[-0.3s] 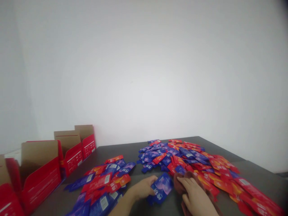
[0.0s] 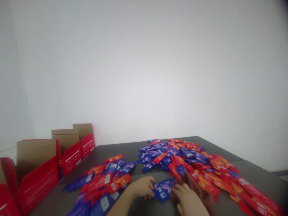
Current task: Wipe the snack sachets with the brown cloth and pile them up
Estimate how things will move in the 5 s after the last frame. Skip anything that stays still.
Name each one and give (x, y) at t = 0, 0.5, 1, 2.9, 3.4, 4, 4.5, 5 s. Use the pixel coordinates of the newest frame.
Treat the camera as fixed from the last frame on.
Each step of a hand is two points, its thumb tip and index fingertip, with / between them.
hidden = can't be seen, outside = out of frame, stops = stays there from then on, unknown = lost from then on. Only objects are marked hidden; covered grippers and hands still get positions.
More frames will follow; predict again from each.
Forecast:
brown cloth: (191, 191) (176, 187) (176, 185) (185, 189) (188, 188) (182, 190) (181, 189) (189, 191)
blue snack sachet: (164, 190) (156, 189) (156, 191) (162, 191) (163, 177) (159, 194) (160, 194) (163, 192)
left hand: (156, 200)/(158, 185) (152, 196)/(154, 195) (151, 197)/(154, 197) (152, 194)/(154, 192) (154, 181)/(157, 184) (154, 200)/(154, 194) stops
right hand: (182, 206)/(170, 191) (168, 200)/(159, 187) (167, 201)/(157, 193) (175, 196)/(167, 191) (191, 195)/(179, 178) (171, 202)/(162, 190) (169, 194)/(163, 189) (178, 195)/(172, 191)

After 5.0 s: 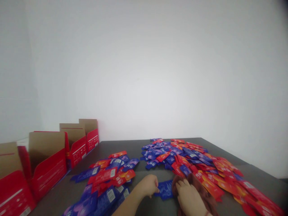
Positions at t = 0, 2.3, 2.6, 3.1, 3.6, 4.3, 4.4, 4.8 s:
brown cloth: (193, 190) (189, 191) (185, 188) (193, 189) (196, 189) (194, 188) (191, 188) (194, 188)
blue snack sachet: (166, 190) (105, 171) stops
blue snack sachet: (151, 164) (154, 165) (167, 197) (166, 189) (168, 190) (166, 191) stops
left hand: (156, 195)/(158, 189) (147, 175)/(151, 175) (163, 188)/(162, 189) (158, 189)/(160, 181) (158, 192)/(161, 182) (155, 194)/(159, 186) stops
right hand: (182, 193)/(175, 189) (177, 198)/(169, 196) (186, 180)/(176, 172) (181, 194)/(173, 191) (185, 195)/(178, 191) (178, 189)/(171, 186) (176, 190)/(168, 187) (181, 190)/(173, 186)

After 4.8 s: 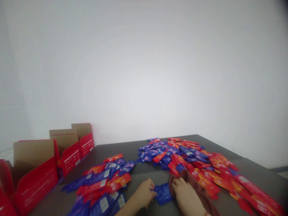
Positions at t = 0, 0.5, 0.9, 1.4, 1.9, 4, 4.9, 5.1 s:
brown cloth: (191, 187) (189, 191) (187, 195) (189, 189) (192, 190) (184, 187) stops
blue snack sachet: (163, 193) (163, 190) (166, 186) (162, 190) (164, 190) (115, 172) (97, 182) (97, 182)
red-orange snack sachet: (159, 157) (159, 157) (159, 157) (159, 157) (159, 157) (159, 157) (159, 157) (164, 162)
left hand: (153, 197)/(154, 189) (154, 191)/(154, 186) (152, 189)/(158, 192) (152, 196)/(153, 190) (152, 195)/(154, 192) (102, 168)/(105, 171) (165, 158)/(163, 155) (164, 162)/(163, 159)

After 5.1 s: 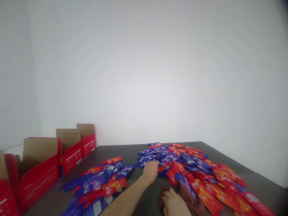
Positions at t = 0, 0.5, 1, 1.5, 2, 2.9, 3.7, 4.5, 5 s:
brown cloth: (183, 198) (183, 205) (182, 198) (183, 197) (177, 200) (193, 198) (190, 205) (197, 205) (195, 205)
blue snack sachet: (161, 164) (164, 205) (161, 199) (162, 190) (161, 193) (170, 196) (162, 198) (168, 202) (166, 202)
red-orange snack sachet: (163, 168) (161, 179) (157, 182) stops
left hand: (163, 168)/(162, 165) (171, 205)/(168, 206) (162, 214)/(157, 197) (160, 209)/(157, 187) (161, 201)/(161, 194) (155, 195)/(157, 190) (164, 211)/(160, 200) (157, 202)/(158, 210) (156, 201)/(158, 209)
right hand: (168, 208)/(161, 202) (178, 191)/(170, 189) (169, 182)/(163, 179) (173, 215)/(166, 197) (172, 193)/(166, 183) (179, 203)/(172, 197) (177, 214)/(166, 206) (181, 203)/(176, 201) (165, 204)/(164, 196)

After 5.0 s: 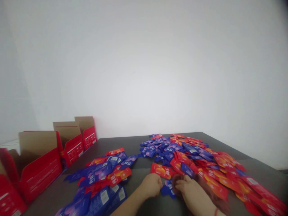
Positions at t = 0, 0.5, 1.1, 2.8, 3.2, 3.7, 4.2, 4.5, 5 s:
brown cloth: (197, 190) (200, 192) (200, 190) (194, 189) (191, 190) (194, 189) (191, 185) (186, 190) (189, 188)
blue snack sachet: (169, 188) (170, 188) (171, 188) (165, 187) (163, 187) (172, 177) (162, 187) (160, 187) (159, 190)
left hand: (160, 187)/(162, 194) (158, 187)/(161, 191) (158, 187)/(161, 191) (156, 185)/(156, 188) (160, 188)/(158, 188) (173, 196)/(174, 190) (154, 184)/(160, 180) (156, 183)/(164, 182) (149, 192)/(150, 192)
right hand: (169, 190)/(167, 183) (182, 191)/(176, 187) (184, 188)/(177, 188) (169, 194)/(169, 187) (174, 195)/(166, 198) (182, 184)/(173, 183) (176, 186)/(166, 177) (173, 198)/(163, 200) (172, 188)/(165, 184)

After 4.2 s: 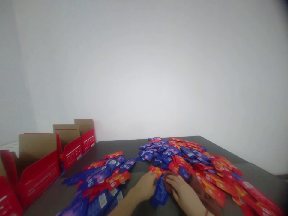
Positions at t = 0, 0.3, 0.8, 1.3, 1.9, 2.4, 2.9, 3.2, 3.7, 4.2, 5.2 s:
brown cloth: (189, 189) (184, 193) (187, 192) (183, 195) (193, 194) (188, 193) (189, 194) (186, 196) (184, 196) (181, 191) (192, 192)
blue snack sachet: (161, 191) (159, 191) (158, 194) (159, 192) (160, 193) (158, 194) (157, 194) (160, 192) (161, 191) (162, 184) (164, 183)
left hand: (153, 187)/(159, 183) (154, 186)/(162, 185) (148, 196)/(148, 196) (147, 196)/(147, 198) (147, 196)/(147, 199) (148, 196)/(148, 198) (147, 197)/(148, 198) (148, 197)/(148, 198) (153, 189)/(152, 186) (154, 191)/(156, 186) (153, 188)/(159, 182)
right hand: (175, 190)/(165, 180) (171, 201)/(161, 204) (171, 192)/(164, 188) (156, 203)/(154, 193) (173, 190)/(168, 190) (169, 195)/(159, 193) (172, 197)/(162, 192) (172, 206)/(165, 211) (173, 208)/outside (167, 203)/(155, 197) (175, 193)/(167, 191)

